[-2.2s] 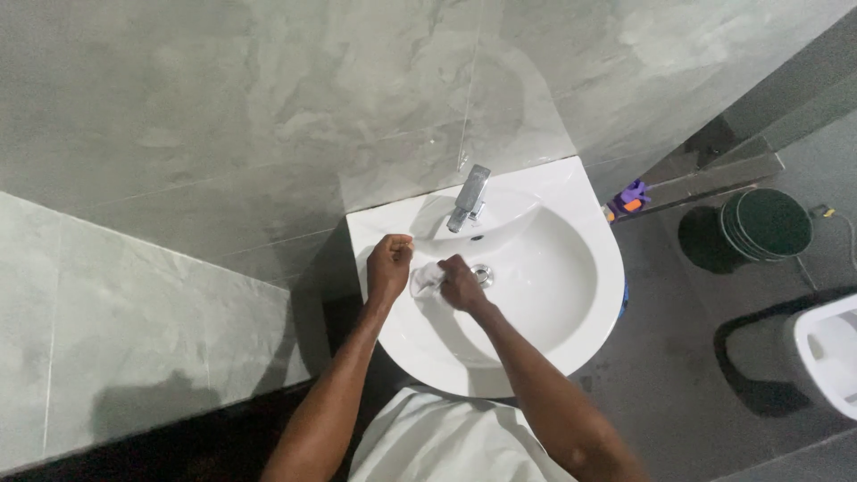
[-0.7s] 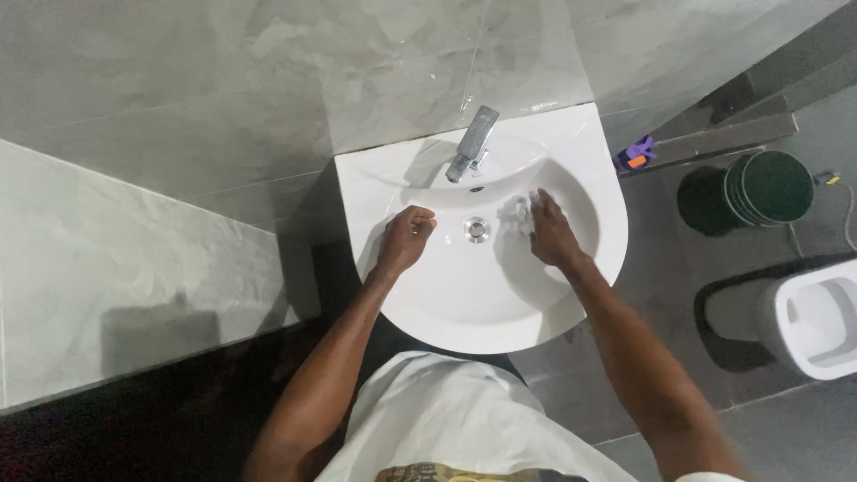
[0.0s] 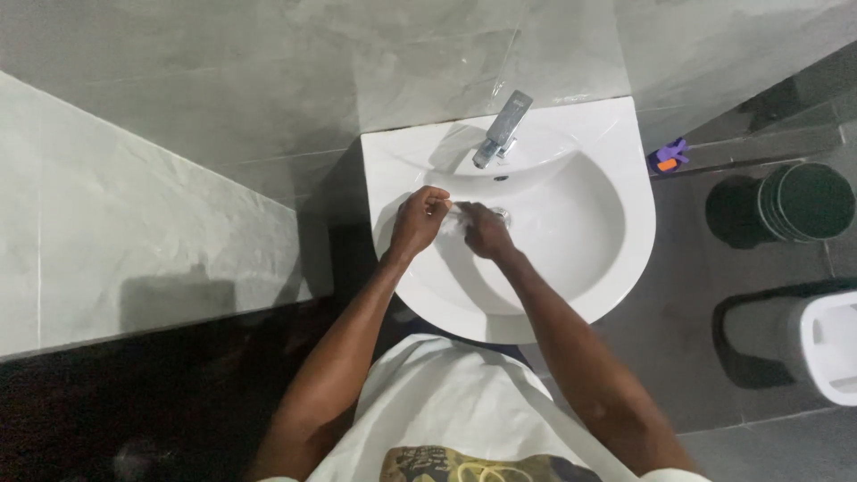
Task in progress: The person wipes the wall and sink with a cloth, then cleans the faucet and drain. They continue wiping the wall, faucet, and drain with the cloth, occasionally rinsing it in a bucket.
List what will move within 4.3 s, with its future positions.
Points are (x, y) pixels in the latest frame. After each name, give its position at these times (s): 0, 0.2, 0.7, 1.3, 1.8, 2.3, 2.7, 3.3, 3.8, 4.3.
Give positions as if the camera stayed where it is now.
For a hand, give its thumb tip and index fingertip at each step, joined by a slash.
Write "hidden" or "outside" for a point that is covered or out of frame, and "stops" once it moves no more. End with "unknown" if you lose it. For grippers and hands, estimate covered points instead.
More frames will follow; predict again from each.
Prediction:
white cloth: (459, 221) (463, 218) (432, 280) (391, 257) (531, 291) (455, 214) (529, 193) (590, 147) (519, 193) (453, 207)
left hand: (449, 203)/(446, 197) (447, 203)/(445, 198) (434, 193)/(432, 188) (384, 165)/(383, 159) (430, 176)/(430, 172) (444, 185)/(443, 181) (451, 196)/(449, 193) (458, 199)/(455, 196) (453, 201)/(451, 197) (444, 195)/(443, 189)
right hand: (469, 231)/(462, 203) (465, 247)/(452, 210) (436, 284)/(431, 269) (405, 273)/(387, 263) (536, 291)/(524, 294) (446, 229)/(446, 218) (518, 210)/(520, 188) (581, 168)/(582, 152) (514, 203)/(520, 181) (439, 220)/(451, 194)

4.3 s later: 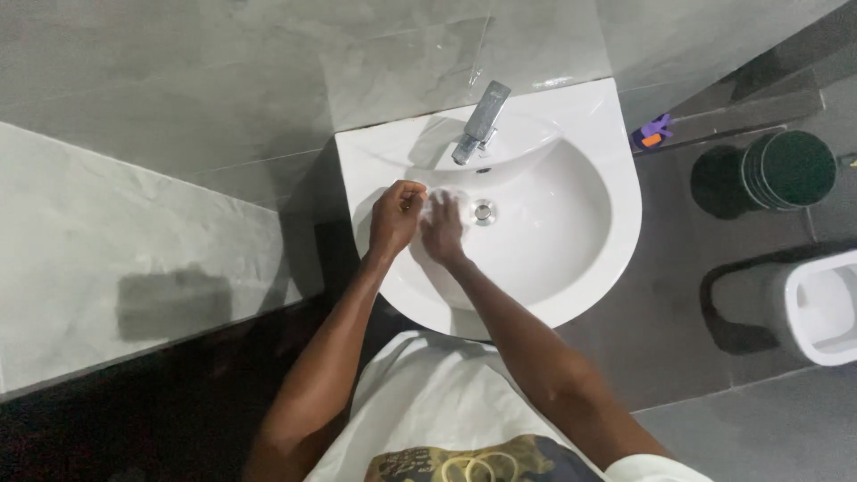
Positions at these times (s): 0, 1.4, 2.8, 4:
white cloth: (435, 205) (458, 281) (587, 158) (585, 153)
left hand: (423, 195)/(422, 189) (441, 201)/(437, 196) (471, 208)/(466, 204) (511, 207)/(501, 201)
right hand: (422, 218)/(433, 192) (450, 303)/(452, 294) (575, 184)/(600, 146) (592, 132)/(587, 132)

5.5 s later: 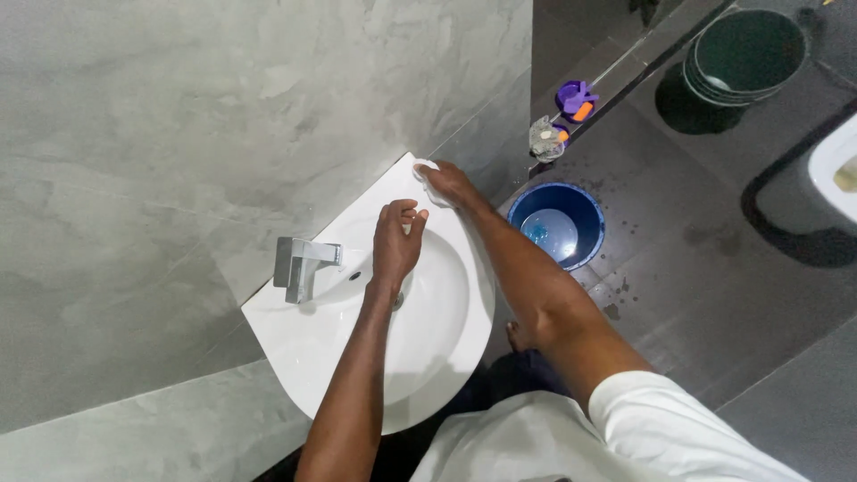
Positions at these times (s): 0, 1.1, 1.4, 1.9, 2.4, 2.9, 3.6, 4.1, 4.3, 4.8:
white cloth: (430, 179) (456, 213) (477, 246) (519, 312) (516, 365) (461, 431) (333, 455) (415, 386) (419, 381) (366, 337)
left hand: (424, 214)/(413, 205) (435, 222)/(424, 210) (427, 239)/(417, 227) (446, 244)/(435, 236) (422, 279)/(411, 273) (381, 320)/(369, 316) (313, 469)/(317, 433) (387, 392)/(398, 368) (383, 386)/(405, 366) (338, 345)/(370, 323)
right hand: (417, 166)/(424, 168) (449, 192)/(443, 201) (466, 230)/(452, 237) (501, 258)/(477, 262) (509, 307)/(484, 305) (437, 397)/(422, 412) (315, 478)/(308, 453) (309, 383)/(304, 364) (334, 363)/(333, 345) (370, 348)/(371, 329)

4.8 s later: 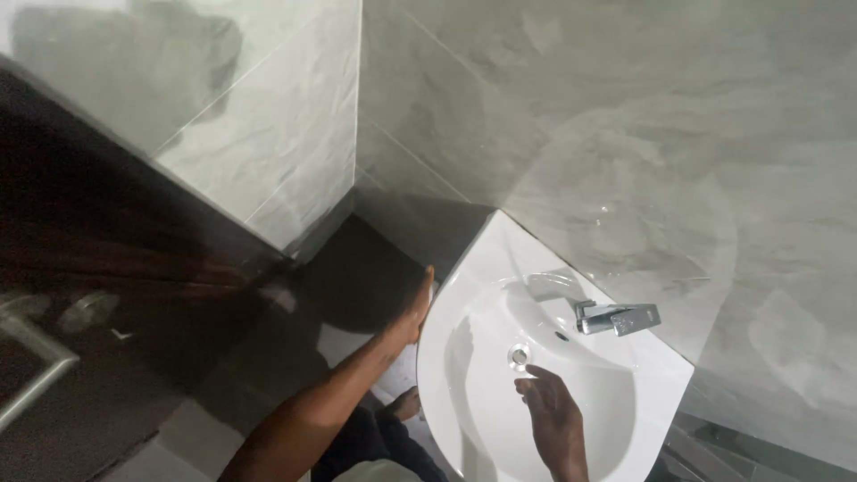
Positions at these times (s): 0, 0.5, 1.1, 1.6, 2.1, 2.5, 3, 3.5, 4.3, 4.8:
white cloth: (434, 292) (476, 222) (464, 226) (458, 290) (465, 244) (472, 203) (409, 355) (409, 321) (462, 214) (497, 223)
left hand: (429, 269)/(439, 283) (475, 198)/(465, 210) (474, 226)/(461, 201) (444, 274)/(445, 256) (489, 276)/(470, 239) (477, 205)/(466, 198) (412, 370)/(424, 371) (406, 327)/(438, 329) (482, 227)/(473, 212) (504, 248)/(507, 228)
right hand: (526, 385)/(530, 369) (529, 382)/(541, 366) (526, 377)/(536, 357) (521, 379)/(528, 361) (527, 397)/(534, 379) (530, 406)/(536, 388) (529, 382)/(535, 365) (537, 418)/(546, 399) (538, 418)/(545, 402) (533, 405)/(542, 387)

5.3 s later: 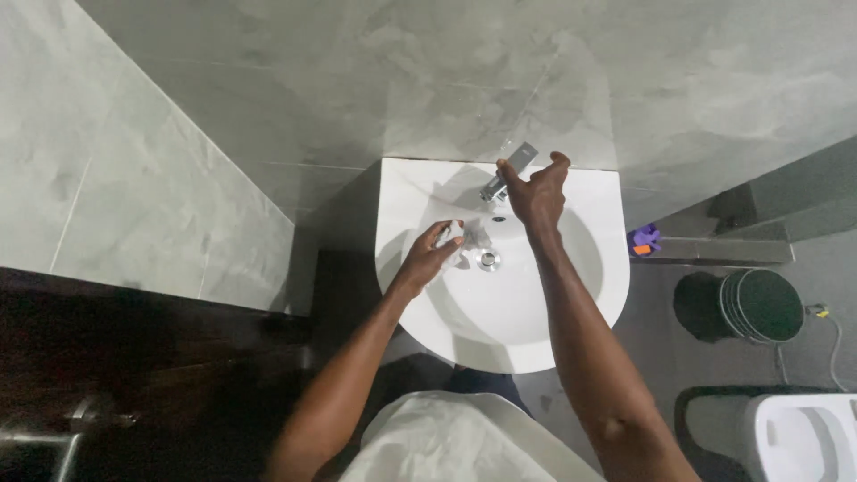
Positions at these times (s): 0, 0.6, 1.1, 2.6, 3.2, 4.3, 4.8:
white cloth: (455, 245) (459, 254) (453, 263) (465, 231) (465, 240) (461, 231) (470, 245)
chrome faucet lever: (520, 159) (525, 174) (536, 178) stops
left hand: (461, 241)/(460, 226) (468, 246)/(454, 233) (463, 248)/(447, 239) (456, 205)/(456, 208) (449, 209)/(443, 218) (461, 234)/(461, 224) (454, 216)/(468, 230)
right hand: (500, 166)/(556, 156) (534, 190)/(538, 183) (505, 212)/(500, 214) (478, 223)/(472, 205) (464, 228)/(468, 217) (471, 221)/(478, 212) (471, 226)/(475, 225)

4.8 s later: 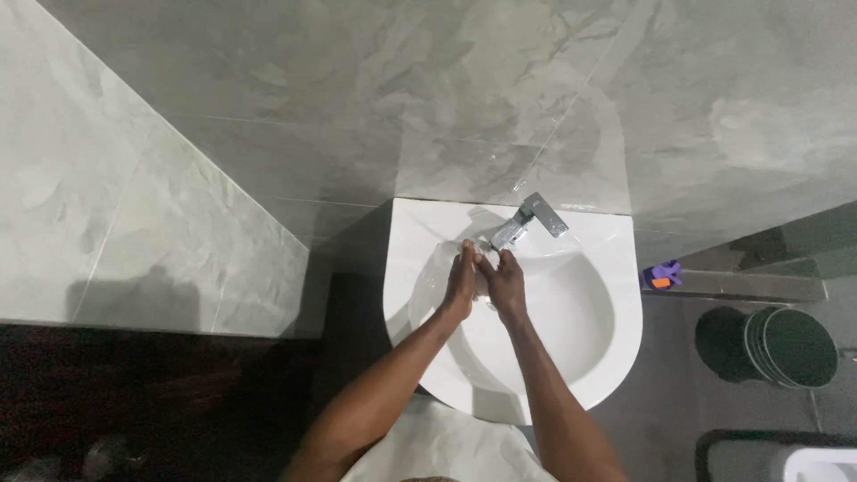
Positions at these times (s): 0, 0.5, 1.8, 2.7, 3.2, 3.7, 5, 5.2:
white cloth: (479, 273) (490, 266) (491, 279) (494, 296) (492, 294) (550, 262) (570, 160) (722, 34)
left hand: (464, 244)/(479, 256) (479, 245)/(485, 231) (464, 262)/(489, 272) (487, 267)/(502, 286) (481, 275)/(492, 294) (481, 260)/(479, 249) (485, 224)/(473, 202) (463, 238)/(450, 220)
right hand: (480, 256)/(485, 255) (494, 258)/(502, 239) (470, 276)/(478, 273) (495, 269)/(486, 290) (492, 278)/(483, 293) (538, 254)/(564, 241) (571, 175)/(600, 135) (649, 65)/(747, 47)

